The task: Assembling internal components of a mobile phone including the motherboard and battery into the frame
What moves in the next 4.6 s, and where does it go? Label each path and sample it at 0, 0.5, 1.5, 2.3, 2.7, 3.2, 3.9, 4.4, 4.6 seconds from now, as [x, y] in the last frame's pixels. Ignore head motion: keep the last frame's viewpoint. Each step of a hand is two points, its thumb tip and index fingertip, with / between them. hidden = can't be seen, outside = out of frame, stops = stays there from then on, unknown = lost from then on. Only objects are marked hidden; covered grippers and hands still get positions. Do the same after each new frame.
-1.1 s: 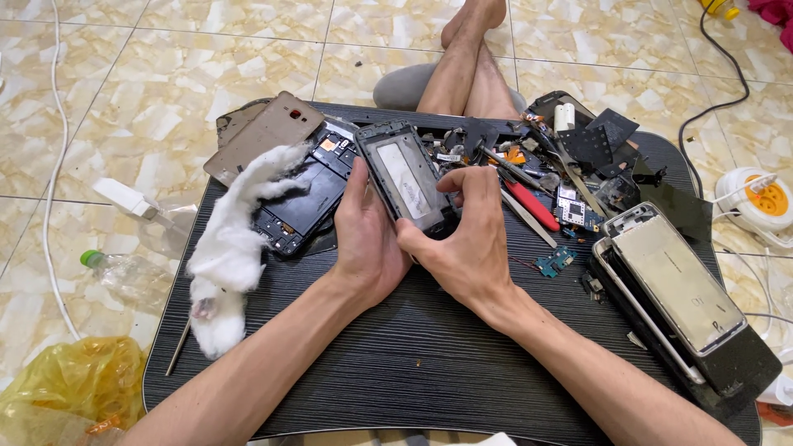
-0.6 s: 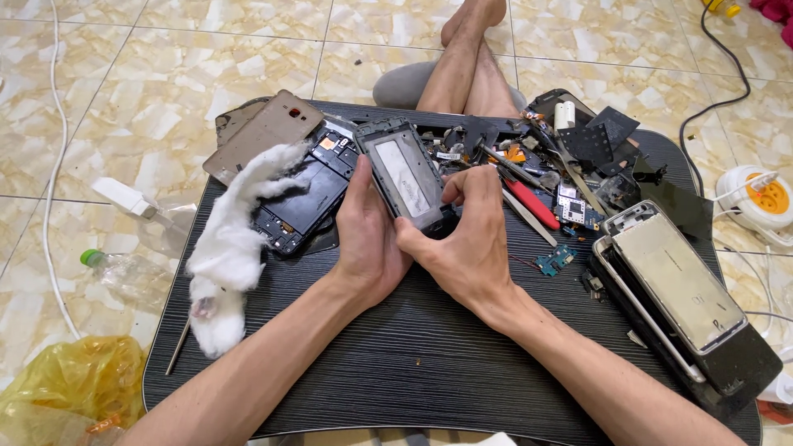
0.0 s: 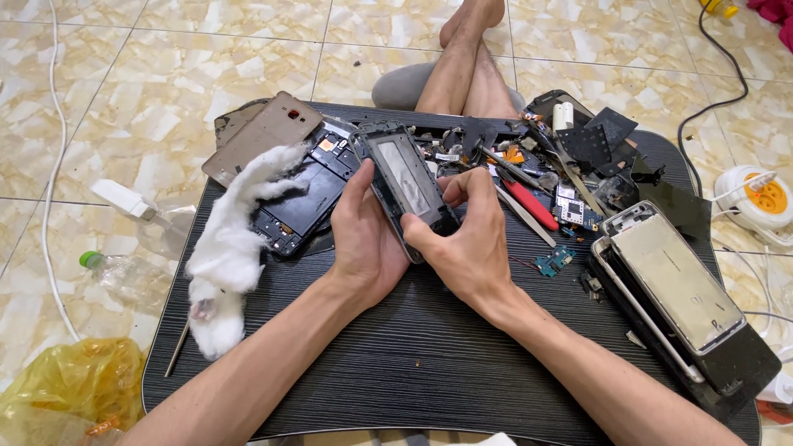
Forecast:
dark phone mid-frame with white rectangular panel: [408, 178] [401, 179] [413, 175] [428, 155] [443, 145] [429, 156] [435, 136] [405, 182] [412, 186]
silver-blue phone rear housing: [389, 198] [388, 188] [388, 195] [400, 190] [405, 188] [408, 181] [390, 182] [420, 151] [415, 173]
left hand: [369, 164]/[417, 156] [384, 165]/[420, 158] [377, 163]/[418, 158] [360, 159]/[415, 156] [362, 152]/[416, 145] [370, 154]/[400, 150] [356, 148]/[411, 145] [350, 133]/[398, 147] [337, 122]/[411, 146]
right hand: [410, 222]/[451, 202] [400, 228]/[448, 206] [412, 219]/[460, 210] [439, 201]/[474, 205] [472, 179]/[480, 194] [455, 187]/[479, 199] [464, 186]/[494, 194] [424, 228]/[481, 205] [436, 229]/[484, 200]

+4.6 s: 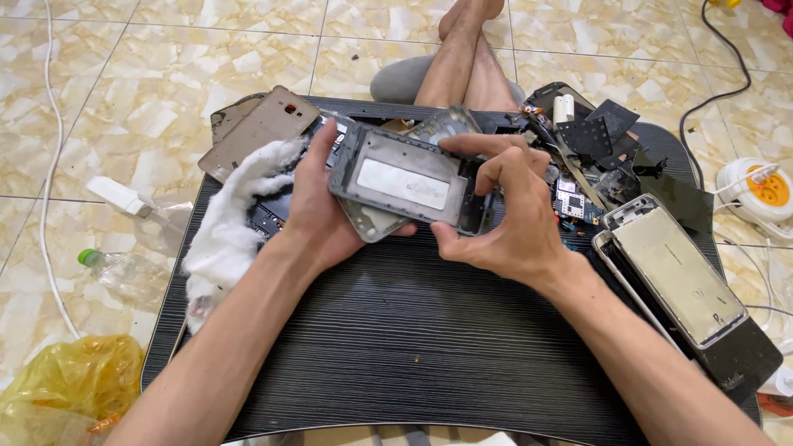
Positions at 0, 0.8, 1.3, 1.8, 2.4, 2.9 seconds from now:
dark phone mid-frame with white rectangular panel: [409, 181] [427, 203] [419, 202] [430, 191] [444, 185] [446, 162]
left hand: [332, 116]/[408, 140] [354, 125]/[415, 162] [357, 123]/[415, 159] [390, 140]/[418, 164] [410, 154]/[439, 165] [409, 162]/[441, 151]
right hand: [434, 224]/[482, 194] [469, 240]/[516, 202] [453, 240]/[496, 200] [469, 181]/[473, 141] [496, 121]/[487, 113] [505, 114]/[499, 114]

